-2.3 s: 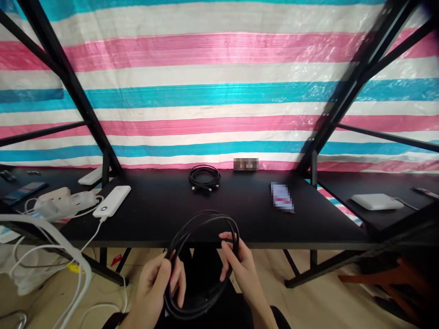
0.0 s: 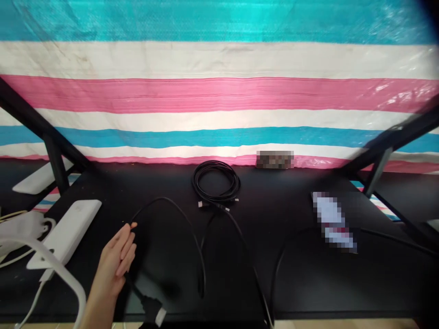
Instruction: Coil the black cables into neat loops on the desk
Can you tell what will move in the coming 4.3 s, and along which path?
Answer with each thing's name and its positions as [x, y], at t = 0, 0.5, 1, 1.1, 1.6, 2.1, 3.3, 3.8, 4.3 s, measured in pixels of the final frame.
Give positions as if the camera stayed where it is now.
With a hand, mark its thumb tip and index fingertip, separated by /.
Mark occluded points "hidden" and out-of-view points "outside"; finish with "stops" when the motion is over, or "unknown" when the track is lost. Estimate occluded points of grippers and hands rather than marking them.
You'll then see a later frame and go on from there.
black HDMI cable: [223, 242] [220, 245] [220, 248] [224, 251] [226, 269] outside [234, 298] [219, 275] [243, 255]
left hand: [131, 225]/[138, 227] [147, 223]/[152, 225] [144, 223]/[150, 226] [145, 223]/[151, 225] [145, 232]/[152, 234] [122, 285]/[133, 290] outside unknown

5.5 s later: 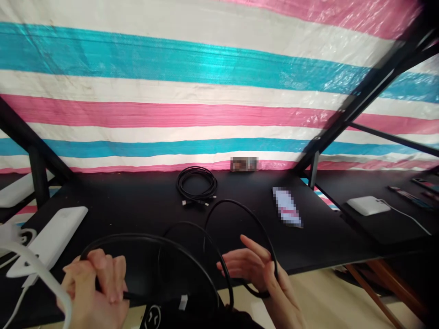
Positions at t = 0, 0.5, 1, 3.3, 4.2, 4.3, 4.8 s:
black HDMI cable: [202, 256] [194, 289] [214, 255] [209, 276] [229, 307] [229, 317] outside
right hand: [270, 258]/[240, 237] [256, 289]/[227, 263] [253, 263]/[245, 253] [246, 323]/outside [263, 296]/[274, 248] [267, 301]/[269, 259] outside/[230, 323]

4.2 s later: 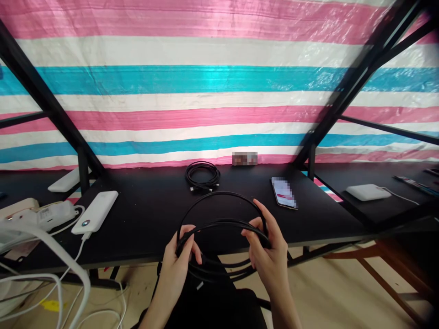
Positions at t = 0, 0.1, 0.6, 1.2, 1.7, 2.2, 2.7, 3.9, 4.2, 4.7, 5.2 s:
black HDMI cable: [222, 236] [222, 240] [212, 267] [197, 248] [211, 240] [218, 235] [214, 233] [209, 230] [205, 230] [209, 229] [210, 230]
left hand: [195, 230]/[197, 228] [196, 233]/[197, 233] [186, 253]/[196, 242] [154, 231]/[167, 240] [187, 245]/[185, 285] [200, 249]/[199, 267] [194, 242]/[192, 266] [196, 250]/[204, 258] [187, 239]/[195, 247] [180, 235]/[186, 242] [184, 242]/[185, 240]
right hand: [245, 228]/[254, 200] [247, 230]/[250, 207] [226, 245]/[221, 237] [233, 231]/[228, 241] [246, 236]/[255, 258] [252, 244]/[259, 267] [245, 241]/[255, 266] [238, 232]/[232, 245] [235, 239]/[225, 255] [226, 247]/[206, 274] [220, 247]/[195, 272]

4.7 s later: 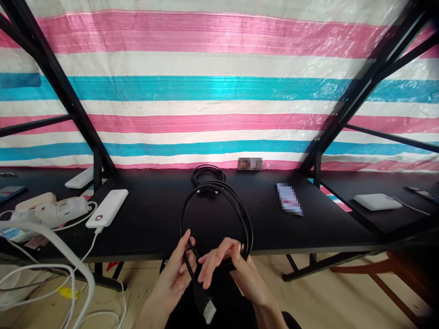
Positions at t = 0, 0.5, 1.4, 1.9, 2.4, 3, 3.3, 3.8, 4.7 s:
black HDMI cable: [217, 227] [218, 227] [219, 232] [223, 247] [211, 253] [215, 251] [218, 255] [227, 252] [209, 230]
left hand: [188, 232]/[194, 239] [192, 239]/[193, 237] [208, 246]/[207, 258] [196, 238]/[199, 239] [162, 237]/[170, 257] [188, 244]/[185, 272] [192, 247]/[189, 270] [206, 244]/[202, 231] [196, 237]/[194, 242]
right hand: [235, 241]/[216, 266] [229, 240]/[205, 263] [234, 242]/[219, 273] [247, 247]/[246, 294] [251, 242]/[223, 279] [236, 246]/[239, 215] [240, 244]/[239, 235] [263, 260]/[261, 257] [228, 223]/[227, 219]

